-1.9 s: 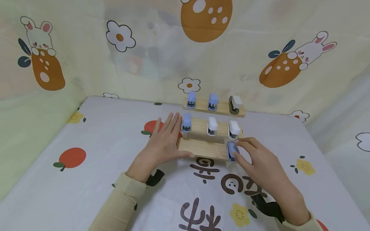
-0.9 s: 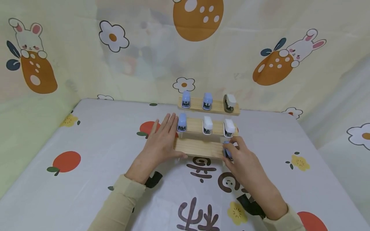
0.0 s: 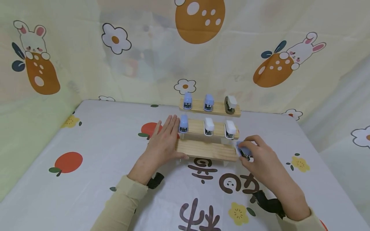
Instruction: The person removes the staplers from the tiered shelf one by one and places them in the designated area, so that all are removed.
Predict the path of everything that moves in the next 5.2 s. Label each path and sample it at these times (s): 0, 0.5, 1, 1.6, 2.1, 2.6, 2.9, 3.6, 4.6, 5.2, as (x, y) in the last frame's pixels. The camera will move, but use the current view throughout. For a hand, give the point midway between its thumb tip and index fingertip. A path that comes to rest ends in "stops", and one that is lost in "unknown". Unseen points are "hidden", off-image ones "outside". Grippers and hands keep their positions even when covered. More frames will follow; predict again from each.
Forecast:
blue mini stapler: (244, 151) (248, 144) (246, 137) (244, 137) (244, 136) stops
white mini stapler: (231, 129) (231, 129) (231, 129) (231, 129) (231, 129) (231, 129) (231, 129) (231, 129) (232, 129) (238, 132)
right hand: (244, 151) (247, 144) (246, 137) (247, 136) (247, 136) (249, 137) (250, 132) (235, 125) (233, 130) (237, 131)

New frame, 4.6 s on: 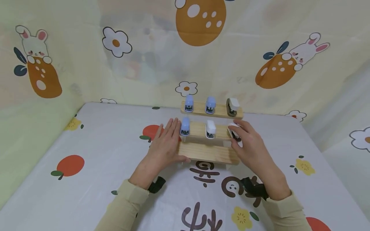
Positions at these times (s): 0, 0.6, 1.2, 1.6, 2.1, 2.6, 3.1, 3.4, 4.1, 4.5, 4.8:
white mini stapler: (234, 132) (240, 134) (252, 131) (261, 132) (267, 136) (267, 139) stops
right hand: (235, 133) (239, 133) (251, 132) (260, 132) (266, 136) (266, 138) (266, 140) (266, 142) (264, 132) (251, 130) (240, 132)

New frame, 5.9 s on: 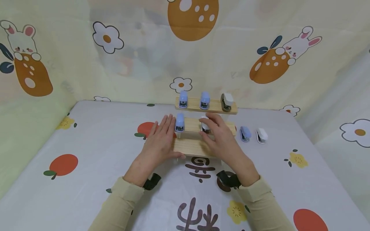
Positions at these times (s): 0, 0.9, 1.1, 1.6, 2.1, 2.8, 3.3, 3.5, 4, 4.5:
white mini stapler: (205, 126) (206, 127) (209, 126) (217, 126) (230, 126) (250, 125) (266, 124) (270, 126) (276, 131) (277, 133)
right hand: (205, 126) (207, 126) (210, 125) (218, 126) (231, 125) (248, 125) (265, 124) (269, 126) (274, 129) (275, 132)

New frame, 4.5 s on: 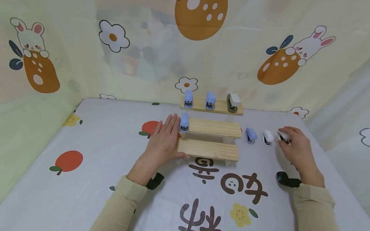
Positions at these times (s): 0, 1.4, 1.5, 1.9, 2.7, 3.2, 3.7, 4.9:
right hand: (282, 135) (284, 140) (285, 139) (287, 132) (271, 121) (245, 124) (227, 123) (189, 124)

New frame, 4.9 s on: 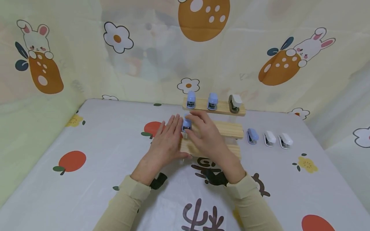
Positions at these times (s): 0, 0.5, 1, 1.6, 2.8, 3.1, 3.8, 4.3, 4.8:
blue mini stapler: (187, 124) (187, 124) (189, 123) (193, 125) (219, 125) (227, 126) (243, 131) (254, 132) (262, 138)
right hand: (192, 124) (188, 125) (192, 125) (194, 124) (219, 126) (227, 128) (244, 130) (254, 133) (260, 138)

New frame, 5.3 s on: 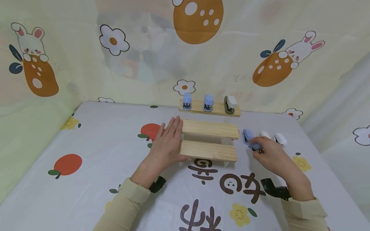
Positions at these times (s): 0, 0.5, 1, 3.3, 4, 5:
blue mini stapler: (256, 147) (254, 151) (251, 154) hidden hidden hidden
right hand: (255, 147) (253, 150) (251, 151) (232, 103) stops

